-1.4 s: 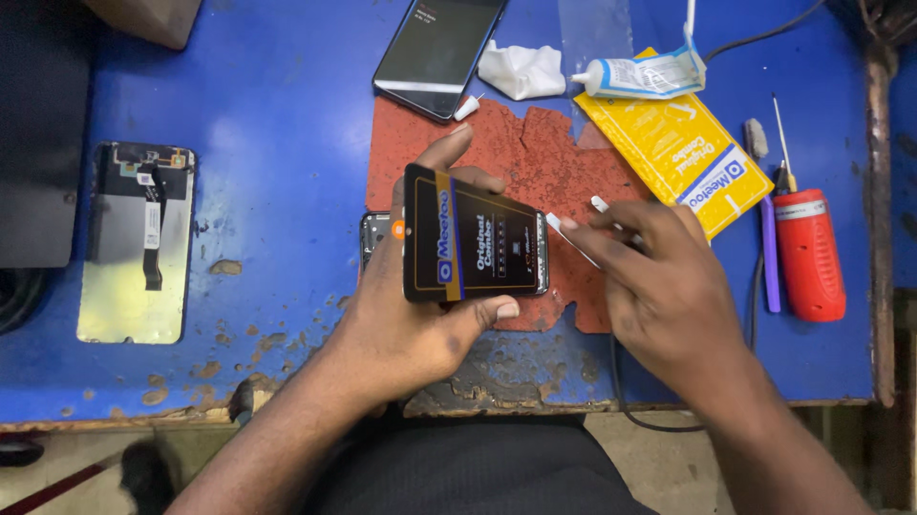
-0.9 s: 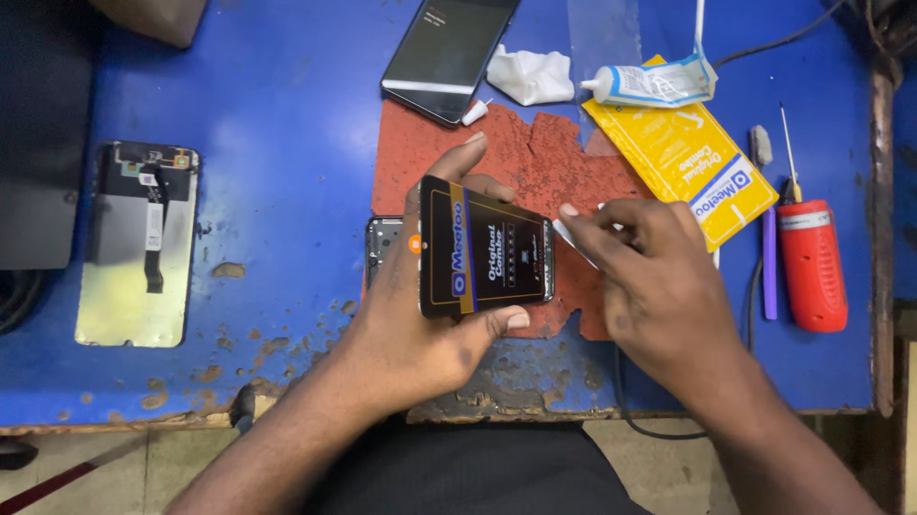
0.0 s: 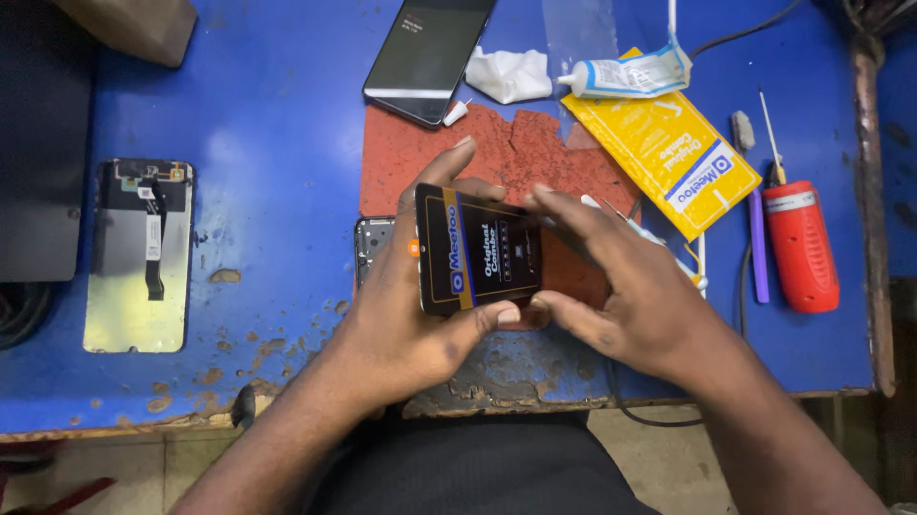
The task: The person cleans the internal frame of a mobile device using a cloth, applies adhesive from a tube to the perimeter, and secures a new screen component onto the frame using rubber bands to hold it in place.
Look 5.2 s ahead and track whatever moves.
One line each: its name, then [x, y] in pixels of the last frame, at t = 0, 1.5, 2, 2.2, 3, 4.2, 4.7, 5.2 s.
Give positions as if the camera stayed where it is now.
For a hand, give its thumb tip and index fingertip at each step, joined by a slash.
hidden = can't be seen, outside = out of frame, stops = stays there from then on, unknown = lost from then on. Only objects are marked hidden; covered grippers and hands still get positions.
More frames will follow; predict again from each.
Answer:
smartphone with Meetoo replacement screen: [477, 250] [442, 258] [446, 262] [453, 270] [414, 288] [355, 324] [324, 336] [18, 399]
left hand: [521, 316]/[463, 147] [401, 311]/[378, 177] [398, 282]/[356, 186] [404, 293]/[372, 221] [356, 287]/[356, 218] [329, 307]/[334, 239] [295, 322]/[302, 249] outside
right hand: [538, 308]/[543, 189] [529, 305]/[498, 260] [521, 294]/[505, 265] [516, 297]/[516, 236] [474, 320]/[474, 297] [419, 360]/[445, 272] [400, 370]/[421, 285] outside

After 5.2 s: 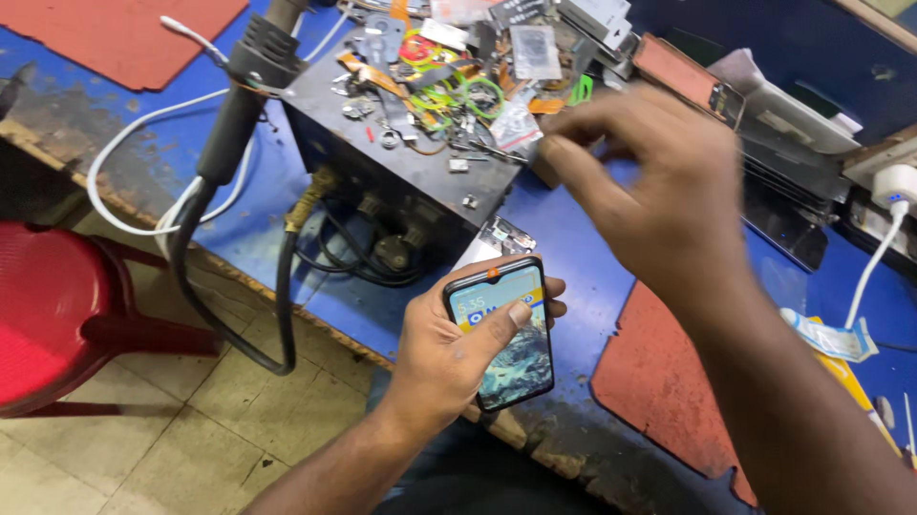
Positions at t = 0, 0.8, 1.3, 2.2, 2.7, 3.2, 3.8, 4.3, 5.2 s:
smartphone with Meetoo replacement screen: [502, 333] [497, 342] [593, 386] [620, 298] [660, 340] [625, 338] [542, 368] [416, 325] [600, 418]
green rubber band: [480, 97] [557, 235] [708, 311] [589, 323] [624, 349] [643, 347] [499, 319] [388, 297] [574, 387]
left hand: [522, 308]/[531, 267] [516, 323]/[538, 274] [614, 378]/[614, 339] [625, 236]/[599, 216] [661, 267]/[647, 248] [628, 281]/[608, 262] [567, 373]/[568, 285] [433, 307]/[450, 275] [626, 419]/[615, 397]
right hand: [558, 148]/[564, 129] [592, 233]/[590, 229] [702, 337]/[698, 286] [612, 424]/[613, 440] [670, 408]/[652, 392] [718, 421]/[721, 346] [542, 342]/[541, 267] [427, 93]/[424, 88] [674, 451]/[685, 322]

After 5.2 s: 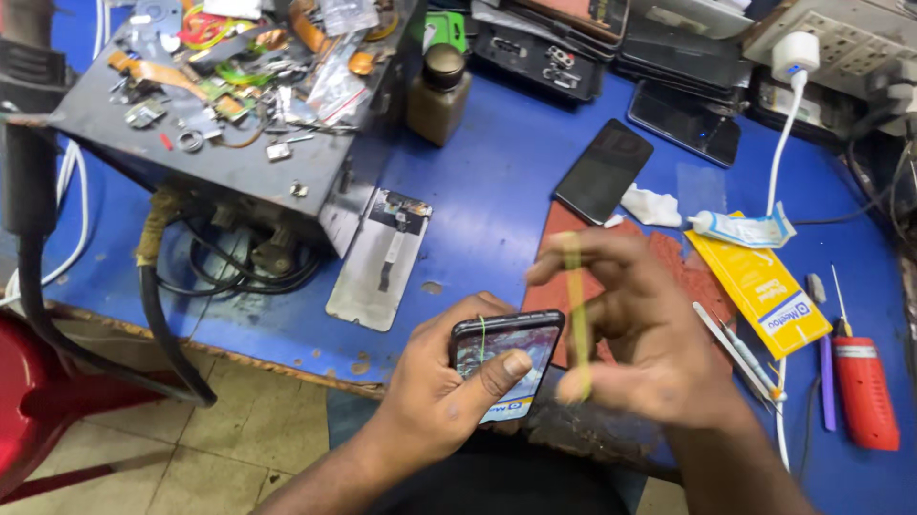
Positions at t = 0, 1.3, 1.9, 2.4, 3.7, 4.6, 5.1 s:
smartphone with Meetoo replacement screen: [504, 366] [386, 342] [485, 388] [454, 370] [349, 369] [513, 373] [533, 393]
green rubber band: [481, 340] [348, 356] [471, 355] [443, 339] [330, 347] [501, 344] [510, 381]
yellow-green rubber band: [576, 315] [505, 270] [528, 363] [481, 334] [366, 347] [540, 346] [554, 390]
pink rubber band: hidden hidden hidden hidden hidden [592, 307] [641, 309]
left hand: [526, 362]/[519, 341] [269, 271]/[336, 154] [505, 377]/[516, 307] [476, 358]/[485, 294] [365, 338]/[371, 281] [540, 356]/[555, 308] [555, 367]/[563, 301]
right hand: [565, 384]/[563, 252] [538, 349]/[547, 316] [530, 354]/[522, 312] [529, 299]/[521, 277] outside [631, 308]/[625, 304] [638, 348]/[628, 278]

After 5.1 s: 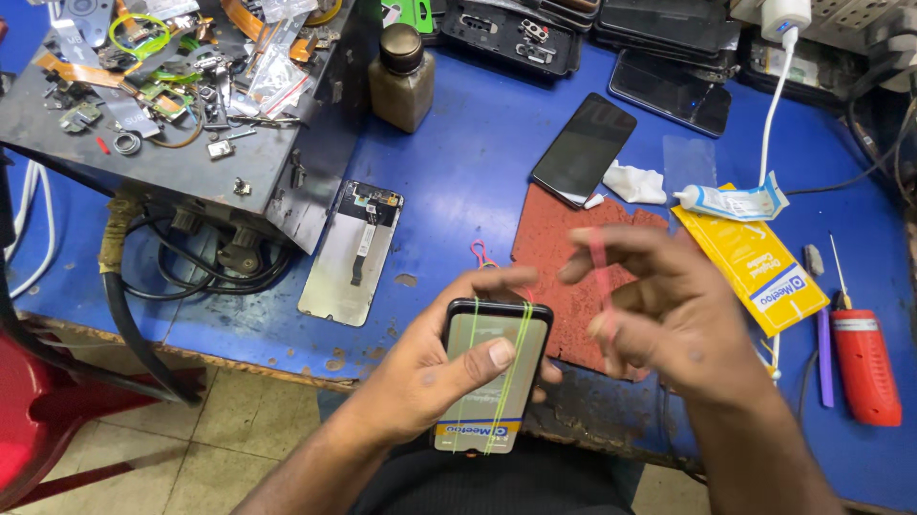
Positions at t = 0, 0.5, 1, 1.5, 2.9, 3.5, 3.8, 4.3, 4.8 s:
smartphone with Meetoo replacement screen: [490, 376] [508, 281] [473, 321] [429, 312] [456, 303] [483, 264] [480, 264] [505, 282] [520, 282]
green rubber band: [467, 365] [483, 341] [498, 318] hidden hidden hidden hidden hidden hidden
yellow-green rubber band: [512, 372] [483, 346] [455, 321] [446, 296] [452, 299] [529, 253] [522, 250] [544, 275] [555, 278]
pink rubber band: [602, 283] [532, 257] [478, 306] [446, 288] hidden hidden hidden hidden hidden
left hand: [507, 348]/[524, 280] [534, 322]/[458, 214] [465, 338]/[501, 248] [399, 258]/[443, 207] [468, 279]/[502, 274] [488, 306]/[462, 194] [491, 310]/[452, 196] [514, 332]/[482, 212] [518, 337]/[495, 215]
right hand: [600, 324]/[588, 252] [521, 286]/[527, 236] [544, 319]/[533, 299] [478, 353]/[486, 311] [551, 298]/[549, 270] [506, 314]/[490, 283] [508, 299]/[505, 273] [575, 284]/[570, 268] [641, 236]/[591, 268]

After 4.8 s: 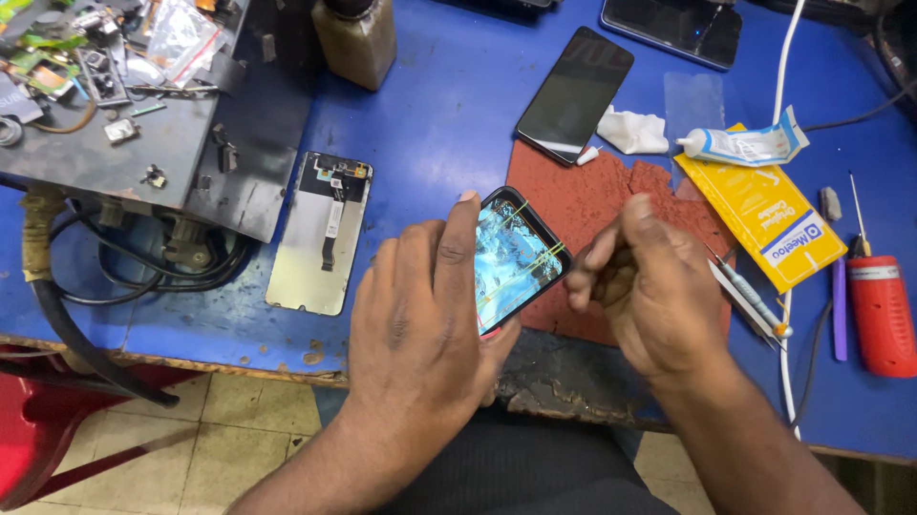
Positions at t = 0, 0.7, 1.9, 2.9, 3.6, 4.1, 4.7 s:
smartphone with Meetoo replacement screen: [502, 269] [503, 292] [493, 328] [454, 287] [425, 280] [435, 306] [407, 274]
green rubber band: hidden [506, 263] [470, 298] hidden hidden hidden hidden
yellow-green rubber band: [542, 262] [531, 299] [518, 319] hidden hidden [453, 289] [403, 271]
pink rubber band: hidden hidden hidden [484, 312] [448, 256] [419, 210] [469, 305]
left hand: [504, 327]/[466, 194] [447, 291]/[404, 202] [496, 337]/[514, 297] [480, 320]/[454, 171] [459, 276]/[403, 185] [394, 242]/[448, 179] [417, 256]/[448, 232]
right hand: [641, 205]/[585, 244] [585, 279]/[567, 249] [570, 269]/[552, 274] [543, 332]/[543, 232] [463, 348]/[472, 309] [507, 348]/[500, 290] [507, 358]/[528, 346]

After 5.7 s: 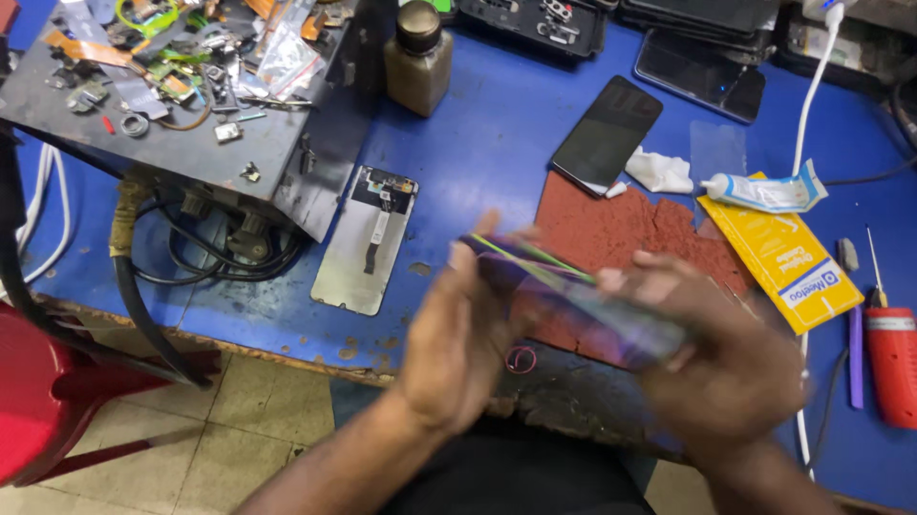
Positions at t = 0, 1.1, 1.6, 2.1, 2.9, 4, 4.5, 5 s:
smartphone with Meetoo replacement screen: [573, 298] [494, 300] [487, 310] [449, 287] [410, 273] [481, 269] [536, 327] [548, 287]
green rubber band: hidden [516, 299] [508, 307] [479, 293] [432, 268] [505, 264] [560, 321] hidden
yellow-green rubber band: hidden [475, 300] [468, 309] [440, 297] [394, 275] [467, 272] [522, 314] hidden
pink rubber band: hidden [501, 341] [496, 345] [463, 323] [416, 303] [485, 302] [536, 314] hidden
yellow-green rubber band: [506, 261] [506, 261] [506, 261] [506, 261] [503, 268] [595, 297] [605, 291] [671, 277]
left hand: [454, 247]/[511, 220] [419, 242]/[535, 253] [416, 250]/[533, 246] [366, 251]/[458, 212] [328, 232]/[435, 210] [416, 224]/[515, 221] [550, 346]/[577, 305] [548, 343]/[552, 236]
right hand: [599, 323]/[647, 273] [654, 294]/[659, 254] [620, 293]/[627, 257] [617, 286]/[621, 251] [524, 274]/[528, 261] [627, 301]/[619, 295] [626, 294]/[616, 296] [681, 304]/[661, 237]

